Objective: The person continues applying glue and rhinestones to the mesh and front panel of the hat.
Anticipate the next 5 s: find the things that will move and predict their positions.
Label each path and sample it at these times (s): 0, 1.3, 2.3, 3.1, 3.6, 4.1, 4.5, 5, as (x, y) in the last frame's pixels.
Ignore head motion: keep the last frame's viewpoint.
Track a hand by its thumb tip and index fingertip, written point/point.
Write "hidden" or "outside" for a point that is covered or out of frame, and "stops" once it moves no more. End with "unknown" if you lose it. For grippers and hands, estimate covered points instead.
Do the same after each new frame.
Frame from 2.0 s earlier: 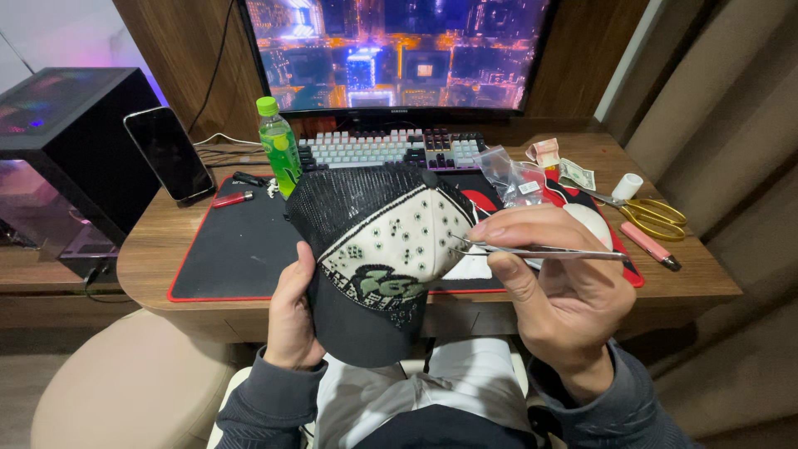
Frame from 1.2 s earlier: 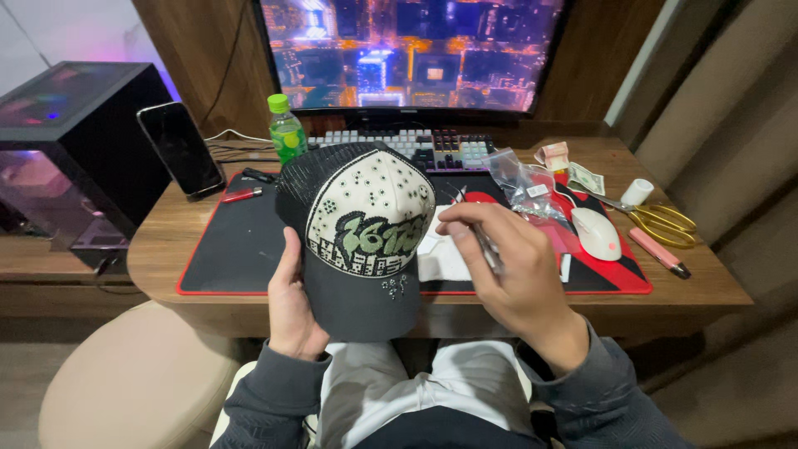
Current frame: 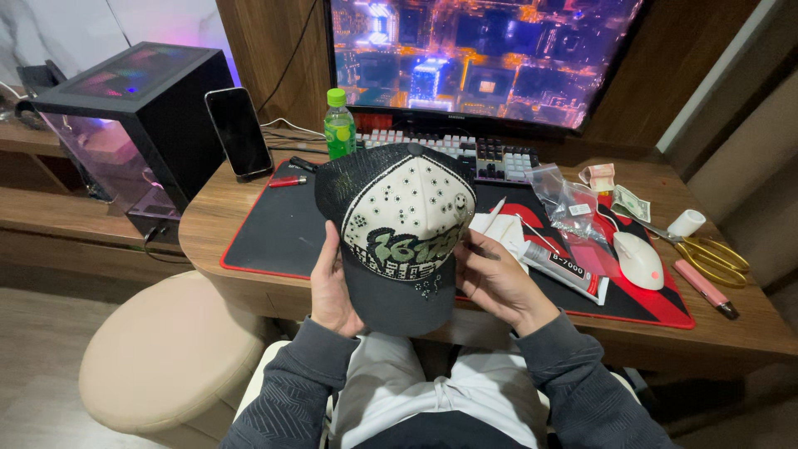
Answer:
black and white trucker cap: (399, 234) (420, 232) (420, 233) (420, 232) (415, 237) (423, 240) (421, 240) (406, 211)
left hand: (329, 224)/(371, 215) (361, 237)/(381, 241) (352, 217)/(384, 217) (354, 219)/(384, 215) (356, 227)/(382, 220) (372, 227)/(392, 226) (362, 224)/(388, 220) (355, 218)/(389, 213)
right hand: (445, 243)/(452, 241) (472, 229)/(465, 226) (471, 231)/(464, 225) (475, 230)/(467, 222) (475, 229)/(463, 217) (479, 228)/(468, 214) (478, 228)/(467, 214) (473, 229)/(472, 222)

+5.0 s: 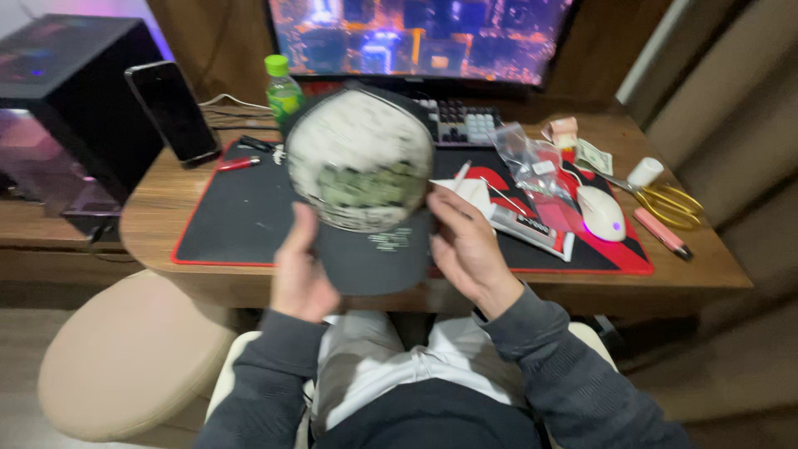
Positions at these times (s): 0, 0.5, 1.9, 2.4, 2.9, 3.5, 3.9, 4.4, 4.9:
black and white trucker cap: (362, 187) (250, 154) (314, 180) (335, 185) (378, 209) (404, 226) (409, 231) (423, 239) (426, 241)
B-7000 glue tube: (532, 231) (532, 231) (532, 231) (517, 221) (558, 164) (708, 233) (674, 246) stops
left hand: (306, 200)/(345, 191) (192, 182)/(224, 158) (250, 185)/(279, 176) (275, 189)/(303, 182) (307, 207)/(338, 197) (331, 217)/(358, 206) (338, 220)/(367, 210) (354, 227)/(381, 217) (356, 228)/(386, 218)
right hand: (435, 199)/(433, 192) (391, 221)/(401, 191) (472, 179)/(466, 176) (513, 236)/(511, 207) (566, 160)/(547, 134) (655, 241)/(601, 205) (555, 240)/(547, 205) (549, 245)/(548, 215) (553, 245)/(549, 220)

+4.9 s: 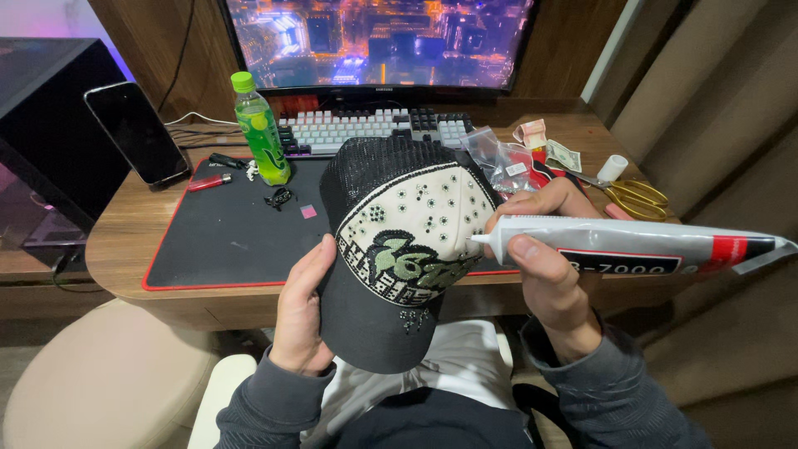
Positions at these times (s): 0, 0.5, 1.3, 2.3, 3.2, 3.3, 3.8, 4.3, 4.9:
black and white trucker cap: (401, 249) (401, 250) (402, 250) (402, 250) (402, 252) (402, 252) (401, 253) (308, 205) (242, 184)
B-7000 glue tube: (623, 247) (625, 246) (625, 242) (625, 237) (619, 235) (620, 234) (626, 230) (603, 168) (504, 198)
left hand: (331, 241)/(360, 230) (330, 241)/(359, 232) (332, 241)/(362, 232) (332, 241)/(363, 229) (332, 242)/(358, 230) (332, 242)/(359, 230) (333, 243)/(362, 231) (243, 208)/(275, 198) (174, 204)/(204, 191)
right hand: (521, 247)/(517, 223) (516, 246)/(518, 222) (516, 245)/(516, 224) (517, 238)/(520, 216) (515, 239)/(518, 224) (515, 242)/(516, 224) (512, 234)/(521, 223) (515, 150)/(522, 133) (499, 177)/(516, 135)

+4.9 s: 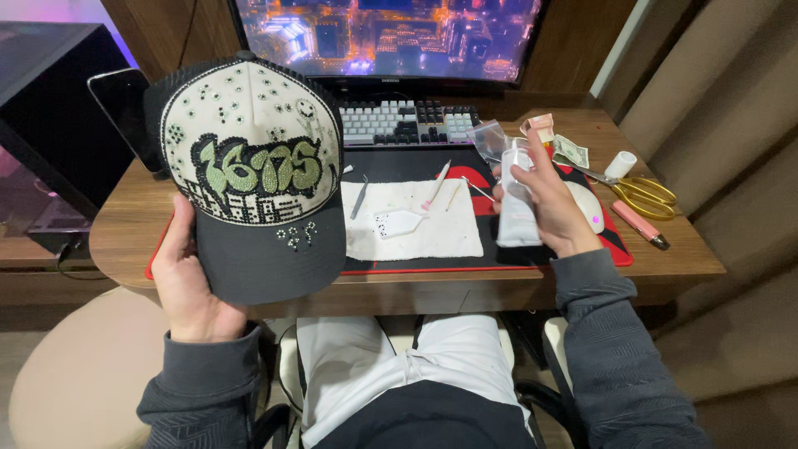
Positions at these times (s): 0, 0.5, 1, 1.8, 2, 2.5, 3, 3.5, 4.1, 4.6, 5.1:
black and white trucker cap: (249, 175) (245, 151) (241, 162) (267, 177) (278, 178) (335, 205) (356, 216) (301, 196) (298, 194) (308, 194) (376, 225)
B-7000 glue tube: (517, 195) (500, 193) (479, 207) (500, 220) stops
white rhinestone picker pencil with pink end: (436, 185) (436, 185) (436, 185) (437, 189) (448, 167) (552, 174) (583, 182) (437, 226) (431, 206) (431, 206) hidden
wooden cotton swab: (454, 195) (454, 195) (454, 195) (454, 195) (454, 195) (454, 195) hidden hidden (453, 197) (484, 188) (576, 161)
left hand: (182, 194)/(211, 181) (173, 175)/(205, 159) (169, 190)/(193, 171) (192, 187)/(222, 179) (202, 185)/(235, 176) (259, 195)/(292, 190) (277, 202)/(309, 199) (223, 191)/(258, 183) (218, 187)/(251, 176) (228, 191)/(262, 183) (293, 211)/(320, 203)
right hand: (509, 172)/(527, 129) (495, 211)/(486, 174) (472, 218)/(474, 193) (447, 182)/(440, 183) (465, 158)/(450, 157) (535, 174)/(527, 159) (530, 171)/(524, 146) (453, 205)/(446, 199) (460, 194)/(457, 190) (466, 147)/(465, 143) (548, 179)/(544, 170)

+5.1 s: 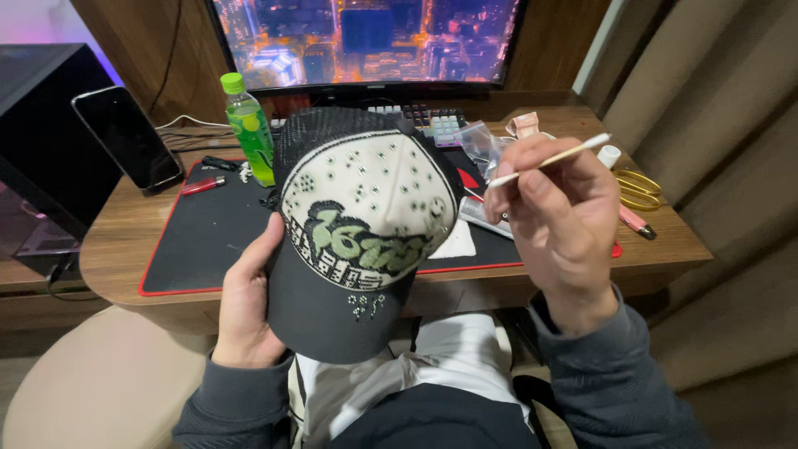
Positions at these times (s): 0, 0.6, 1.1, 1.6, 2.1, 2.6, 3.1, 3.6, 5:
black and white trucker cap: (363, 231) (381, 241) (385, 242) (382, 241) (382, 242) (383, 242) (384, 243) (385, 243) (257, 198)
wooden cotton swab: (550, 160) (505, 231) (501, 232) (493, 227) (494, 231) (496, 227) (496, 230) (493, 229) (450, 219)
left hand: (279, 221)/(307, 211) (299, 227)/(324, 213) (304, 230)/(328, 219) (302, 229)/(329, 218) (301, 231)/(327, 215) (303, 231)/(331, 218) (303, 229)/(327, 214) (305, 230)/(330, 217) (176, 208)/(196, 188)
right hand: (526, 178)/(522, 169) (478, 226)/(480, 226) (482, 228)/(486, 225) (473, 223)/(478, 220) (474, 226)/(481, 225) (477, 221)/(482, 220) (478, 225)/(482, 223) (476, 224)/(480, 221) (447, 213)/(450, 217)

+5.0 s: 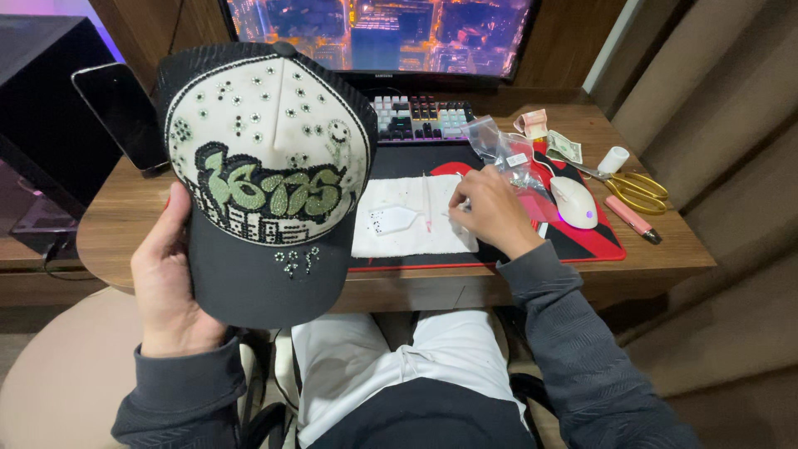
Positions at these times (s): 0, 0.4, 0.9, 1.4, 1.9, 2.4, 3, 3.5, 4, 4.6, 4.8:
black and white trucker cap: (266, 183) (254, 177) (246, 176) (243, 177) (253, 178) (256, 180) (261, 179) (345, 203) (394, 234) stops
white rhinestone picker pencil with pink end: (426, 201) (426, 203) (436, 140) (411, 180) (402, 176) (395, 180) (398, 180) (561, 128) (598, 188) (583, 194) (582, 194)
left hand: (183, 190)/(204, 170) (164, 190)/(197, 167) (150, 186)/(181, 163) (151, 186)/(185, 164) (159, 189)/(192, 166) (162, 188)/(195, 165) (166, 188)/(200, 165) (264, 200)/(297, 192) (319, 221)/(342, 212) stops
right hand: (455, 208)/(457, 212) (434, 194)/(423, 198) (421, 156)/(425, 152) (388, 196)/(384, 195) (386, 205)/(382, 202) (381, 208)/(383, 208) (383, 209)/(382, 209) (502, 144)/(495, 146) (497, 198)/(493, 198) (485, 198)/(486, 198) (484, 199)/(484, 201)

